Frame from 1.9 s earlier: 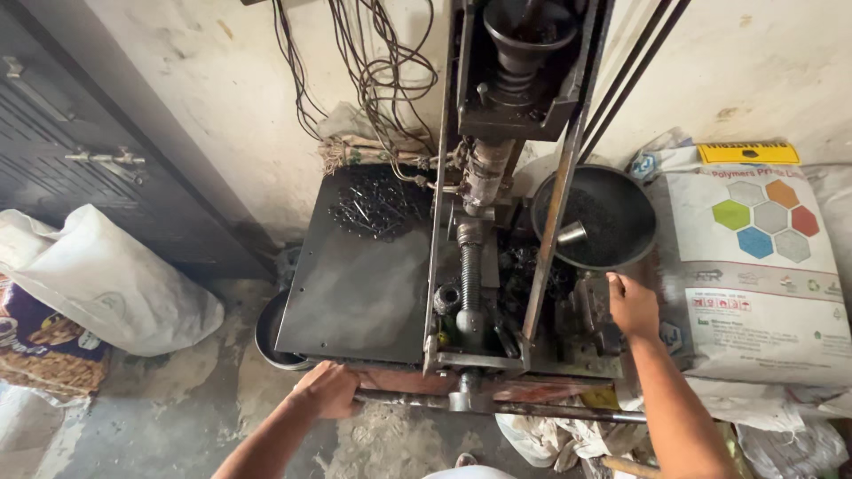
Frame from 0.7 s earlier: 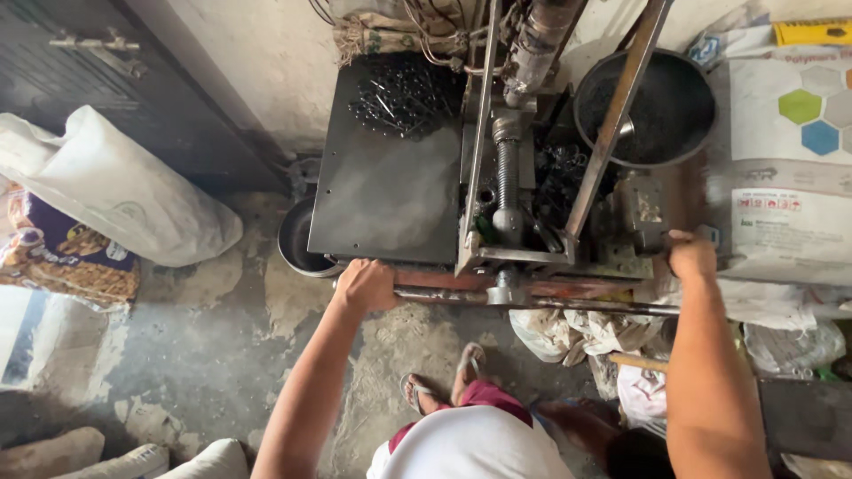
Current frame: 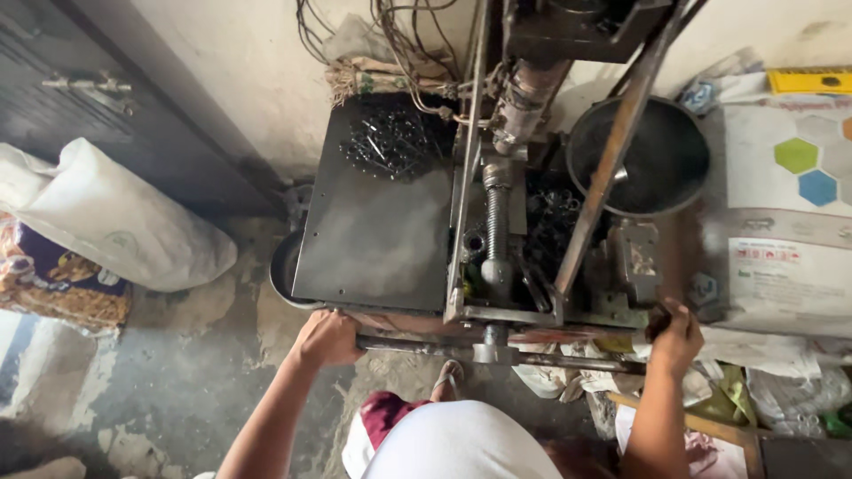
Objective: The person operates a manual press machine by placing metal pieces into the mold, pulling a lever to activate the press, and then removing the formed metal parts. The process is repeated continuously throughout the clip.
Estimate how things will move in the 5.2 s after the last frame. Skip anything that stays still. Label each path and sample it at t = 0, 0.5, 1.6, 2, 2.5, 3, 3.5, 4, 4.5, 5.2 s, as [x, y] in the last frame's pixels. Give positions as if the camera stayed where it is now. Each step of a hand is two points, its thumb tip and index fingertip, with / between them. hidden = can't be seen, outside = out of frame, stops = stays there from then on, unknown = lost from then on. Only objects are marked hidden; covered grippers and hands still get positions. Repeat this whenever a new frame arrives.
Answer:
long steel clamp handle bar: [498, 355] [509, 364] [513, 368] [525, 375] [564, 391] [554, 394] stops
steel mold half with guide pins: hidden [494, 174] [494, 174] [494, 174] [494, 174] [469, 168] [455, 173] [371, 218] [345, 246] [401, 227]
flat steel mold plate with corner holes: hidden [494, 169] [494, 169] [494, 169] [494, 169] [471, 162] [455, 169] [375, 233] [361, 255] [421, 237]
left hand: [362, 345]/[351, 337] [361, 350]/[353, 344] [335, 289]/[336, 284] [306, 303]/[308, 300] [357, 285]/[357, 280] [478, 173]/[452, 138] [454, 168]/[441, 145] [356, 227]/[346, 193] [338, 262]/[327, 204] [408, 246]/[419, 203]
right hand: [683, 305]/[667, 299] [687, 330]/[667, 341] [360, 351]/[375, 340] [553, 361]/[552, 359] [699, 384]/[703, 385] [521, 157]/[528, 156] [521, 164]/[516, 162] [603, 139]/[594, 142] [623, 143]/[622, 145] [685, 136]/[703, 131]

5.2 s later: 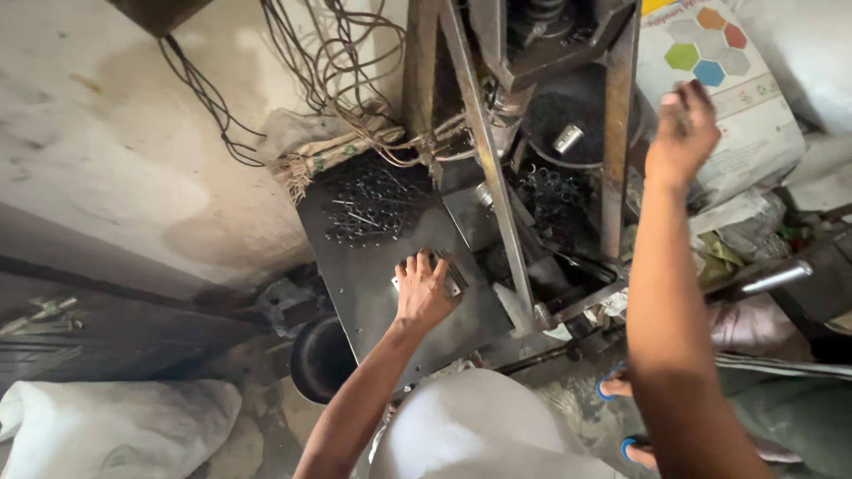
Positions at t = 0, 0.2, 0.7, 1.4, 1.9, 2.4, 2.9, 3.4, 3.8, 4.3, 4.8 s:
steel mold half with guide pins: [429, 279] [439, 280] [430, 264] [419, 329] [387, 333] [386, 332] [386, 332] [386, 332] [383, 329] [394, 309] [413, 317]
flat steel mold plate with corner holes: [446, 277] [449, 280] [435, 249] [419, 265] [419, 265] [419, 265] [419, 265] [420, 267] [419, 279] [408, 309] [422, 322]
black molded plastic ring sprig: hidden hidden hidden hidden hidden [428, 307] [389, 197] hidden hidden hidden hidden
left hand: [459, 294]/[450, 252] [454, 301]/[448, 255] [436, 289]/[447, 237] [446, 351]/[446, 313] [409, 372]/[371, 309] [341, 390]/[315, 382] [331, 378]/[313, 369] [387, 376]/[360, 343] [403, 359]/[361, 313] [398, 343]/[387, 283] [372, 370]/[353, 345]
right hand: [672, 93]/[682, 83] [658, 189]/[649, 190] [550, 274]/[557, 270] [545, 278]/[550, 274] [413, 329]/[411, 316] [454, 303]/[451, 300] [415, 210]/[416, 208] [445, 284]/[412, 251] [451, 286]/[408, 258] [413, 338]/[407, 281] [420, 219]/[424, 202]

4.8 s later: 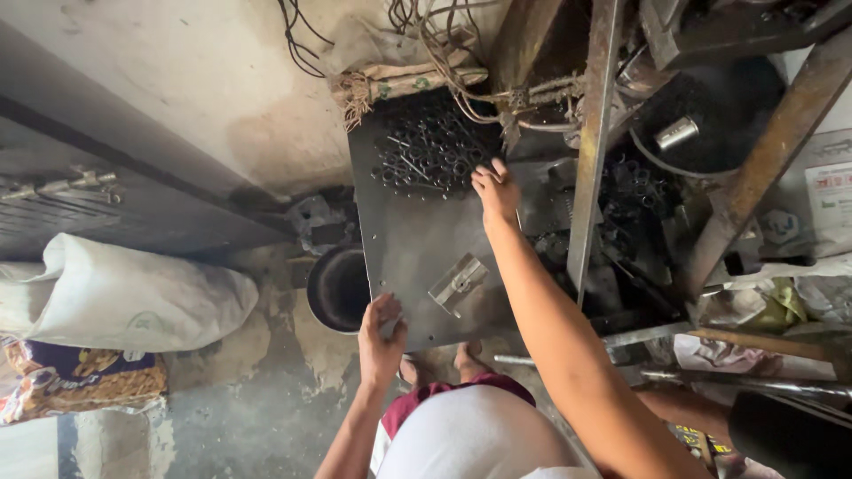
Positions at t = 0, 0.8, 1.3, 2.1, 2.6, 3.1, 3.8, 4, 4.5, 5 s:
long steel clamp handle bar: [659, 375] [659, 375] [659, 375] [659, 375] [686, 351] [576, 359] [638, 324] [625, 319] [574, 300] [587, 311]
steel mold half with guide pins: [455, 279] [494, 196] [501, 150] [525, 143] [539, 136] [539, 136] [539, 136] [539, 136] hidden hidden
flat steel mold plate with corner holes: [463, 287] [504, 202] [507, 146] [526, 136] [536, 128] [536, 128] [536, 128] [536, 128] hidden hidden
left hand: [402, 321]/[388, 292] [510, 220]/[480, 199] [520, 171]/[495, 140] [552, 158]/[535, 148] [477, 284]/[466, 267] [426, 319]/[413, 305] [510, 378]/[495, 354] [502, 376]/[486, 357] [493, 367]/[465, 342] [517, 385]/[489, 355]
right hand: [484, 174]/[493, 155] [609, 279]/[620, 258] [612, 274]/[615, 265] [629, 270]/[635, 266] outside [595, 354]/[594, 348] outside/[850, 291] [850, 281]/[831, 270] [795, 258]/[782, 259] [782, 280]/[772, 279]

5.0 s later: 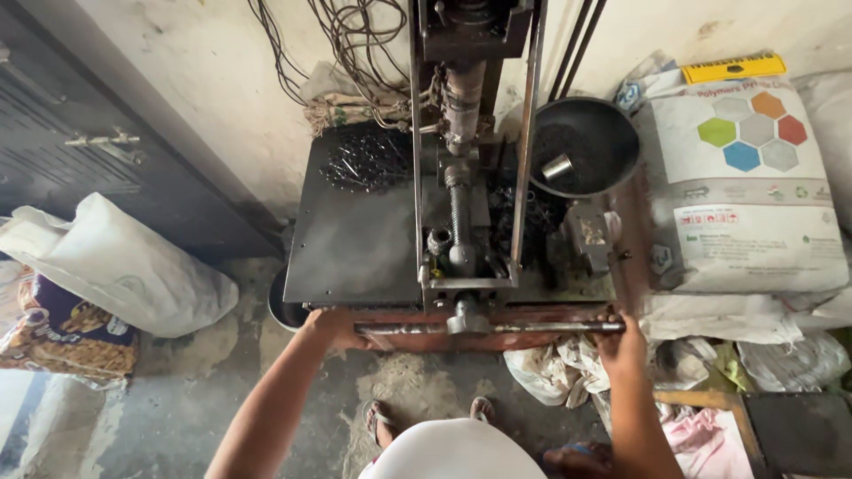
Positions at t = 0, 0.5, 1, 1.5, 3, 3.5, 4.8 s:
long steel clamp handle bar: [473, 326] [473, 336] [471, 340] [479, 341] [481, 343] [483, 339] [488, 332]
small black switch lever: hidden [594, 233] [590, 216] [591, 216] [601, 213] [601, 213] hidden
left hand: [366, 349]/[356, 325] [351, 342]/[346, 335] [357, 356]/[346, 354] [365, 350]/[354, 341] [361, 342]/[350, 340] [361, 342]/[353, 338] [364, 344]/[359, 329]
right hand: [625, 306]/[619, 305] [590, 231]/[598, 219] [584, 215]/[589, 205] [584, 209]/[588, 205] [595, 203]/[598, 206] [598, 203]/[599, 207] [623, 255]/[620, 253]

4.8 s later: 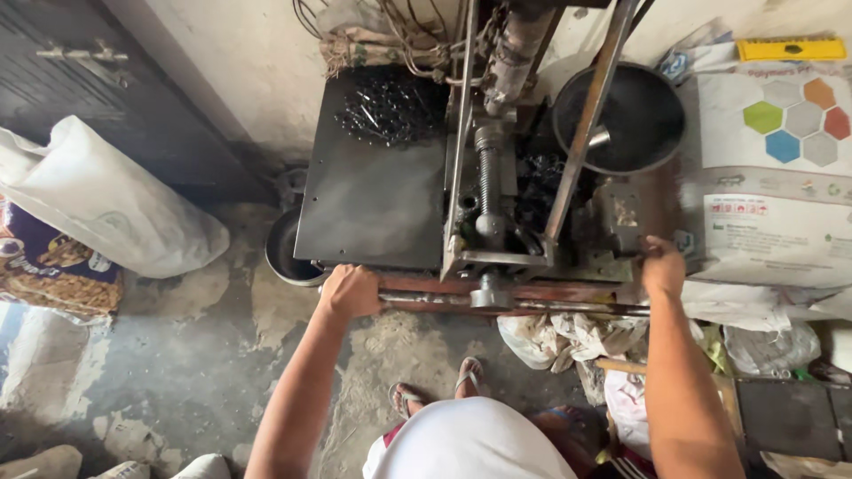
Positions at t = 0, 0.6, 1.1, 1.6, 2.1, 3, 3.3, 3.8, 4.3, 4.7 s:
long steel clamp handle bar: [499, 303] [497, 305] [503, 306] [501, 310] [504, 301] [508, 303] [502, 309] [536, 320] [522, 297] [522, 297]
left hand: [377, 307]/[371, 292] [370, 303]/[370, 289] [371, 302]/[362, 293] [366, 306]/[362, 295] [373, 306]/[367, 299] [397, 308]/[399, 295] [324, 261]/[325, 265] [320, 274]/[319, 271] [399, 216]/[396, 212] [478, 145]/[451, 112]
right hand: [650, 238]/[646, 236] [658, 252]/[662, 244] [558, 140]/[561, 138] [578, 96]/[588, 96] [722, 211]/[725, 202] [558, 272]/[551, 269] [381, 298]/[379, 300] [543, 381]/[546, 387] [538, 187]/[542, 177] [523, 143]/[525, 144]

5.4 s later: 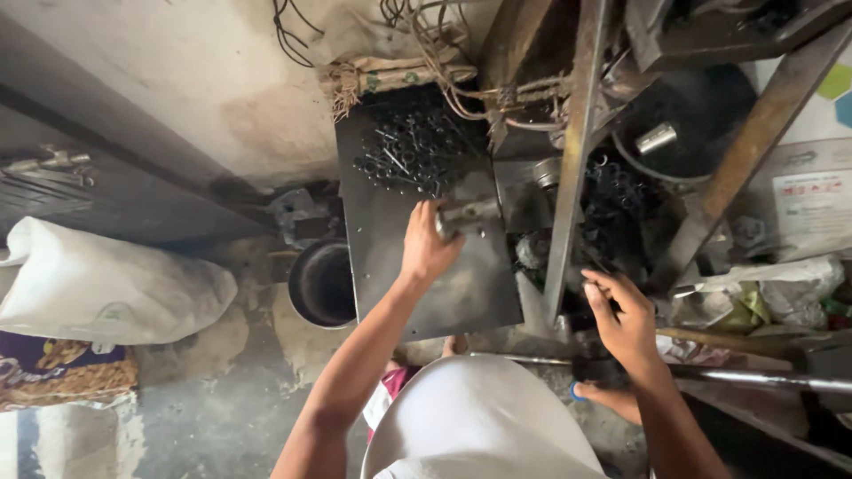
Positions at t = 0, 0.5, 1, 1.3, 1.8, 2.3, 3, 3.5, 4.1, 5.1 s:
steel mold half with guide pins: [463, 214] [416, 280] [469, 251] [473, 246] [445, 292] [416, 289] [399, 295] [399, 295] [405, 290] [455, 250]
flat steel mold plate with corner holes: [467, 224] [426, 279] [484, 250] [485, 243] [460, 229] [460, 229] [460, 229] [460, 229] [456, 241] [463, 257]
left hand: [461, 233]/[444, 201] [436, 306]/[416, 247] [486, 275]/[495, 230] [469, 268]/[495, 218] [449, 317]/[468, 272] [430, 322]/[416, 265] [303, 350]/[284, 345] [388, 317]/[365, 292] [425, 320]/[387, 266] [463, 272]/[443, 238]
right hand: [588, 284]/[587, 269] [579, 287]/[586, 284] [585, 283]/[593, 281] [591, 282]/[599, 278] [587, 282]/[593, 281] [553, 293]/[553, 285] [479, 266]/[479, 260] [469, 200]/[476, 173] [493, 256]/[455, 215] [610, 291]/[624, 275]

